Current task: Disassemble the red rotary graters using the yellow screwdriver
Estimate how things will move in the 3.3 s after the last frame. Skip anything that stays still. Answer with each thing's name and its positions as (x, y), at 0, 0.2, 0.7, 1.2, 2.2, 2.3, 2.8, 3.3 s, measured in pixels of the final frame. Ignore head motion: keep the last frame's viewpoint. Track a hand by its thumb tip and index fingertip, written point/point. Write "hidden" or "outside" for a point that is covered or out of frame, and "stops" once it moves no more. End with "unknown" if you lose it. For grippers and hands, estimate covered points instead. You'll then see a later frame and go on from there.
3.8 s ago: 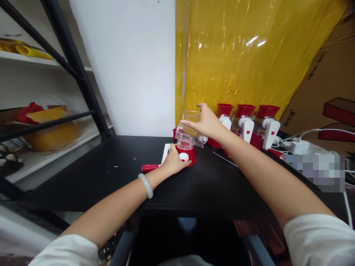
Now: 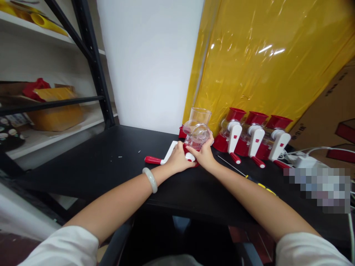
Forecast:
clear plastic grater housing: (199, 129) (201, 127) (205, 129) (219, 135) (221, 136) (221, 136) (222, 136) (218, 139)
red grater base with white knob: (191, 155) (192, 155) (191, 154) (192, 153) (191, 148) (191, 148) (193, 149) (194, 153)
clear plastic mounting plate: (194, 146) (196, 143) (200, 144) (212, 147) (215, 147) (215, 147) (215, 147) (214, 151)
left hand: (196, 164)/(185, 150) (196, 164)/(186, 150) (196, 164)/(186, 147) (198, 159)/(193, 137) (207, 168)/(203, 168) (208, 166)/(205, 166) (200, 167)/(204, 160) (191, 167)/(199, 141)
right hand: (187, 147)/(208, 129) (190, 145)/(211, 129) (195, 148)/(216, 131) (207, 153)/(229, 137) (211, 151)/(230, 138) (211, 150)/(230, 138) (212, 151)/(230, 138) (209, 154)/(226, 140)

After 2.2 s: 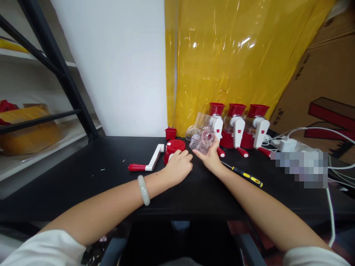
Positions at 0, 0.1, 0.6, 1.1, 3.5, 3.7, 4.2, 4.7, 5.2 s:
clear plastic grater housing: (201, 133) (202, 133) (203, 133) (200, 137) (195, 137) (193, 139) (185, 141) (183, 141) (173, 134)
red grater base with white knob: (175, 150) (175, 150) (176, 150) (176, 155) (99, 135) stops
clear plastic mounting plate: (197, 145) (197, 145) (198, 145) (197, 149) (193, 151) (191, 153) (188, 160) (182, 168) (182, 169)
left hand: (192, 168)/(189, 168) (193, 165)/(191, 166) (185, 167)/(188, 160) (174, 169)/(181, 141) (114, 139)/(91, 127) (144, 133)/(136, 119) (189, 162)/(178, 137) (187, 161)/(177, 138) (181, 151)/(168, 133)
right hand: (193, 150)/(211, 134) (193, 149)/(211, 134) (194, 149)/(211, 134) (192, 153)/(209, 136) (189, 156)/(204, 138) (188, 158)/(203, 139) (185, 168)/(195, 140) (185, 168)/(194, 139) (186, 165)/(190, 143)

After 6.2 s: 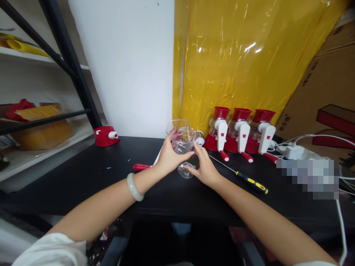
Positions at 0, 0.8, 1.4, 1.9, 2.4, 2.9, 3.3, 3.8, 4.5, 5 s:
clear plastic grater housing: (180, 137) (158, 130) (161, 130) stops
clear plastic mounting plate: (186, 170) (186, 170) (195, 154) (198, 155) (195, 156) (189, 165) (135, 146) (114, 152) (113, 154) (113, 155)
white crank handle with red grip: (154, 163) (154, 163) (154, 163) (154, 163) (154, 163) (154, 163) (154, 163) (154, 163) (154, 163) (159, 158)
left hand: (193, 154)/(179, 134) (165, 137)/(153, 127) unknown
right hand: (187, 165)/(195, 142) (183, 179)/(181, 164) (192, 159)/(195, 150) (201, 149)/(197, 149) (197, 154)/(196, 150) (189, 173)/(189, 155) (188, 169)/(188, 157) (190, 165)/(188, 161) (191, 163)/(190, 162) (250, 182)/(256, 179)

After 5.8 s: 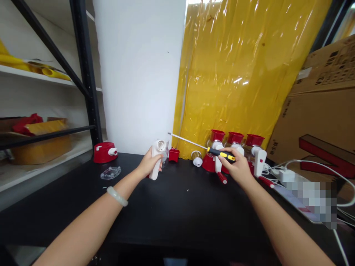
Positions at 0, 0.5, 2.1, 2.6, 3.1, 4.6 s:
white crank handle with red grip: (156, 160) (158, 168) (159, 168) (157, 165) (154, 161) (157, 160)
yellow and black screwdriver: (209, 149) (206, 165) (202, 167) stops
left hand: (165, 156)/(160, 151) (167, 162)/(163, 160) (166, 165)/(164, 158) unknown
right hand: (221, 158)/(220, 154) (217, 168)/(218, 166) (214, 171)/(212, 168) (211, 178)/(212, 171) (212, 175)/(213, 171) (209, 173)/(210, 172)

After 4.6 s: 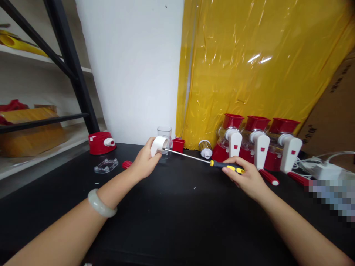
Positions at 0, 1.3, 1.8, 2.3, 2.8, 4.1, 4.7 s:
white crank handle with red grip: (154, 151) (158, 169) (157, 171) (157, 172) (158, 167) (158, 162) (158, 168)
left hand: (160, 153)/(162, 145) (167, 166)/(167, 157) (166, 169)/(167, 161) (167, 169)/(167, 161) (166, 164)/(166, 157) (167, 162)/(165, 155) (167, 165)/(166, 158)
right hand: (222, 168)/(223, 167) (231, 157)/(232, 171) (234, 163)/(230, 169) (230, 164)/(229, 170) (232, 158)/(236, 175) (229, 158)/(232, 172) (232, 160)/(233, 171)

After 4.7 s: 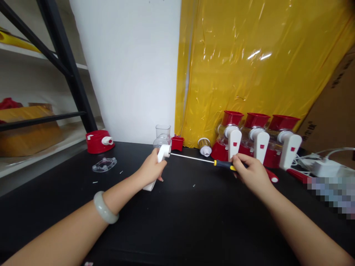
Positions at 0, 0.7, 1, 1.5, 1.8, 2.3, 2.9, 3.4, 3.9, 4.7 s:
white crank handle with red grip: (156, 166) (157, 168) (157, 160) (157, 161) (156, 167) (157, 169) (156, 155) (156, 157) (156, 167) (157, 158)
left hand: (166, 164)/(165, 156) (167, 165)/(165, 158) (166, 158)/(162, 153) (166, 160)/(163, 153) (165, 164)/(164, 157) (168, 166)/(165, 160) (164, 154)/(160, 147) (164, 157)/(162, 151) (165, 164)/(164, 158) (167, 157)/(163, 152)
right hand: (231, 157)/(233, 169) (229, 158)/(231, 165) (231, 152)/(228, 164) (230, 156)/(229, 166) (233, 159)/(233, 167) (234, 163)/(234, 168) (229, 155)/(227, 167) (229, 158)/(231, 170) (231, 159)/(233, 169) (230, 156)/(228, 165)

